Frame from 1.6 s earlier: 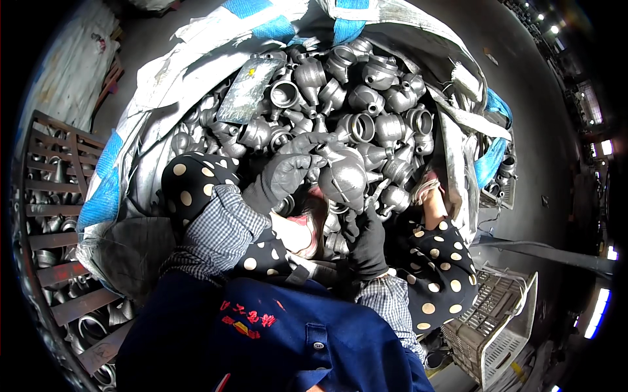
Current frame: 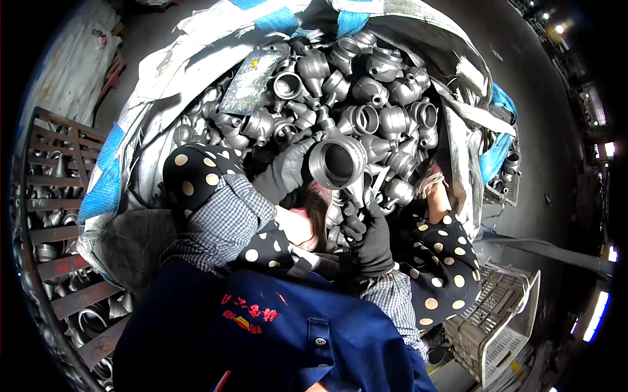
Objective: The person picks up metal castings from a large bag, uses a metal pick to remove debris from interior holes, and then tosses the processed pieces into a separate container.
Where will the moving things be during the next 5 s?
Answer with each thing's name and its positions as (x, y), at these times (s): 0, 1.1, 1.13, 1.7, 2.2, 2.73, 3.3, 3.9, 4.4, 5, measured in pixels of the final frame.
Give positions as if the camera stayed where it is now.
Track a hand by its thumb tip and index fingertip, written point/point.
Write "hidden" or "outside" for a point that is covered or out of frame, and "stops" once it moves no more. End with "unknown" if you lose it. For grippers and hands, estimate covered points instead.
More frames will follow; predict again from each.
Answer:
round metal casting with spout: (338, 163) (311, 141) (305, 136) hidden hidden hidden hidden hidden hidden hidden
round metal casting with spout: (358, 120) (358, 120) (358, 120) (358, 120) (358, 120) (358, 120) (353, 121) (361, 183) (341, 194) (335, 155)
left hand: (314, 135)/(332, 132) (277, 114)/(308, 113) (270, 111)/(301, 109) unknown
right hand: (370, 197)/(351, 202) (355, 195)/(344, 193) (358, 194)/(346, 191) (349, 194)/(338, 192) (347, 201)/(335, 199) (353, 196)/(338, 194) (362, 191)/(346, 186) (368, 189)/(360, 190) (356, 193)/(362, 180) (356, 197)/(344, 192)

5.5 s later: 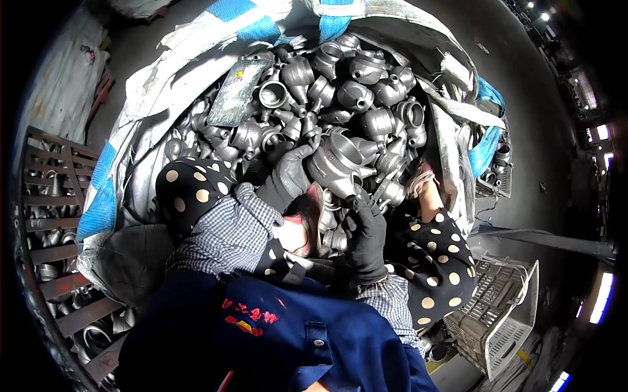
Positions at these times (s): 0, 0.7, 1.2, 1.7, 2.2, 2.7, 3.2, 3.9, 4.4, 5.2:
round metal casting with spout: (335, 164) (344, 168) (345, 169) (345, 171) (343, 173) (334, 180) (330, 191) (338, 192) (424, 246) (459, 378)
thin flat metal pick: (379, 191) (379, 189) (379, 188) (377, 188) (378, 188) (378, 187) (423, 190) (385, 211) (466, 279) outside
left hand: (310, 145)/(321, 133) (314, 152)/(327, 134) (314, 151)/(328, 132) (315, 152)/(335, 133) (323, 154)/(338, 138) (321, 162)/(340, 151) (337, 170)/(346, 165) (306, 145)/(326, 147) (354, 161)/(379, 149) (298, 119)/(304, 119)
right hand: (359, 199)/(352, 190) (371, 196)/(357, 198) (375, 198)/(356, 200) (376, 197)/(362, 204) (368, 197)/(356, 204) (363, 194)/(356, 192) (386, 174)/(378, 162) (381, 220)/(374, 209) (430, 295)/(420, 284) outside/(447, 390)

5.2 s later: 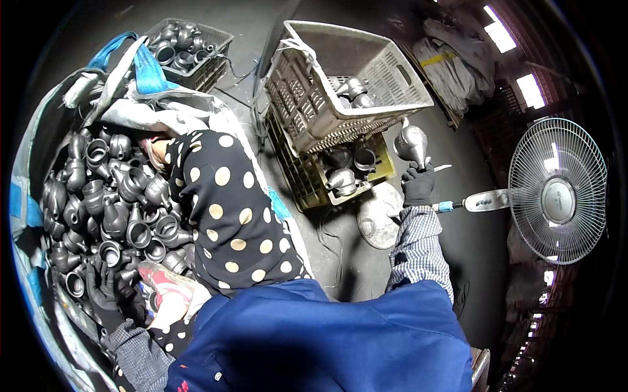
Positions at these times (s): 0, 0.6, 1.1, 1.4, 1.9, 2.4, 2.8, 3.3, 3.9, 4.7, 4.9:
round metal casting with spout: (115, 220) (115, 220) (115, 220) (115, 220) (124, 202) (102, 248) (107, 254) (125, 254) (128, 263) (120, 269) (120, 269)
thin flat metal pick: (438, 169) (395, 140) (230, 185) (133, 224) (123, 218) (122, 215) (120, 213) (119, 211) (117, 221) (112, 268) (117, 260)
left hand: (90, 269)/(93, 259) (95, 274)/(98, 264) (100, 263)/(101, 253) (103, 227)/(100, 222) (130, 205)/(121, 198) (87, 264)/(82, 260) (91, 284)/(86, 271) (97, 264)/(113, 233) (93, 277)/(102, 248) (93, 286)/(99, 267) (94, 286)/(99, 269)
right hand: (430, 159)/(419, 162) (387, 150)/(374, 142) (118, 203)/(115, 221) (136, 241)/(131, 243) (128, 237)/(124, 241) (126, 233)/(123, 239) (126, 221)/(125, 235) (126, 225)/(129, 237) (122, 230)/(128, 244) (141, 266)/(109, 261) (143, 255)/(115, 252)

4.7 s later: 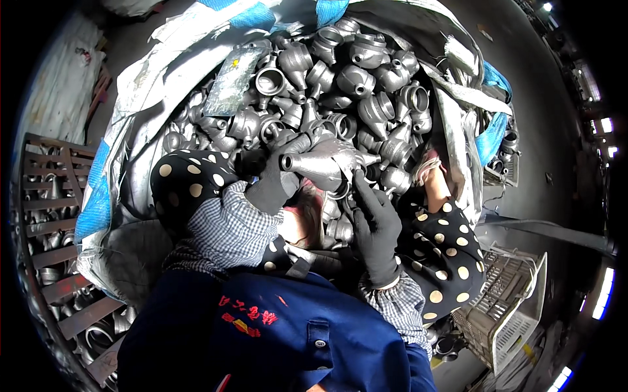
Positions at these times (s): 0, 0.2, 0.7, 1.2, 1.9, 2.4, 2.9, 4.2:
thin flat metal pick: (346, 171) (352, 174) (348, 175) (350, 175) (344, 179) (339, 180) (344, 179) (334, 185)
right hand: (357, 210)/(361, 175) (367, 210)/(366, 176) (360, 209)/(360, 176) (361, 204)/(364, 180) (355, 209)/(355, 182) (344, 211)/(348, 179) (347, 208)/(351, 181) (344, 217)/(342, 185)

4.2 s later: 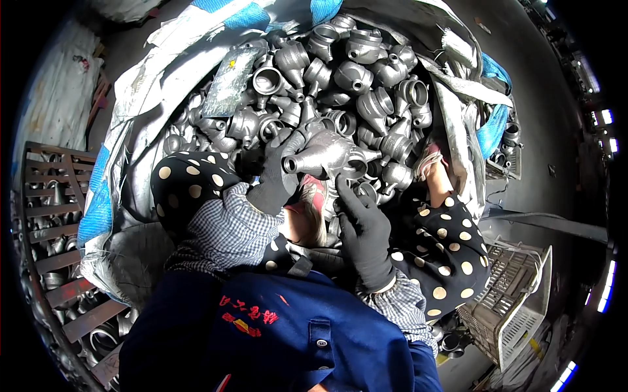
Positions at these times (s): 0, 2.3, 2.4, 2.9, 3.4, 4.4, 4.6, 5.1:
round metal casting with spout: (321, 154) (323, 156) (322, 157) (325, 159) (328, 170) (338, 168) (334, 170) (324, 166)
thin flat metal pick: (334, 181) (348, 171) (348, 172) (346, 188) (326, 182) (319, 192) (326, 184) (346, 185)
left hand: (302, 136)/(318, 135) (305, 135)/(318, 134) (302, 133)/(316, 131) (312, 136)/(328, 130) (316, 144)/(321, 142) (319, 142)/(322, 142) (323, 151)/(325, 143) (314, 137)/(342, 143)
right hand: (345, 214)/(341, 181) (360, 201)/(363, 175) (361, 202)/(361, 176) (353, 199)/(364, 169) (336, 204)/(341, 166) (316, 211)/(325, 170) (329, 204)/(337, 166) (342, 195)/(353, 165)

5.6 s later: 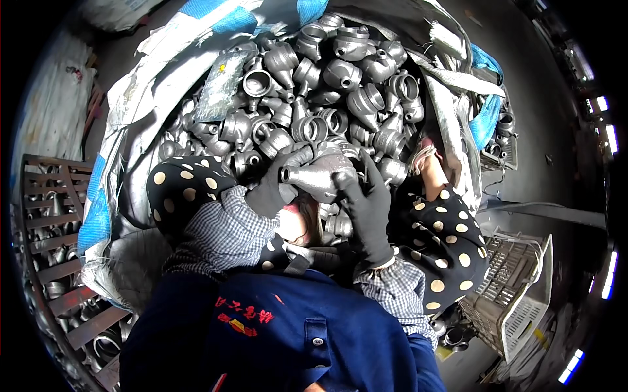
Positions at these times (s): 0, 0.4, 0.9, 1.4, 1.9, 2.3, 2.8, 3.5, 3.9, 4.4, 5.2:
round metal casting with spout: (323, 174) (322, 168) (334, 162) (340, 159) (337, 156) (344, 163) (345, 191) (324, 140) (322, 138) (321, 142) (323, 138)
thin flat metal pick: (360, 169) (376, 159) (378, 164) (380, 170) (383, 175) (390, 175) (381, 177) (358, 163) (347, 157) (339, 160) (342, 160)
left hand: (310, 148)/(329, 151) (309, 134)/(337, 145) (309, 143)/(309, 125) (319, 156)/(318, 122) (299, 142)/(311, 123) (318, 147)/(323, 124) (336, 193)/(350, 186) (297, 145)/(314, 125) (306, 150)/(316, 127) (305, 154)/(315, 128) (304, 154)/(313, 131)
right hand: (340, 175)/(361, 154) (365, 170)/(350, 174) (360, 176)/(359, 169) (367, 175)/(359, 174) (356, 179)/(361, 164) (365, 183)/(368, 167) (364, 189)/(362, 168) (363, 195)/(368, 168) (353, 197)/(357, 169) (343, 205)/(347, 169) (354, 202)/(355, 172)

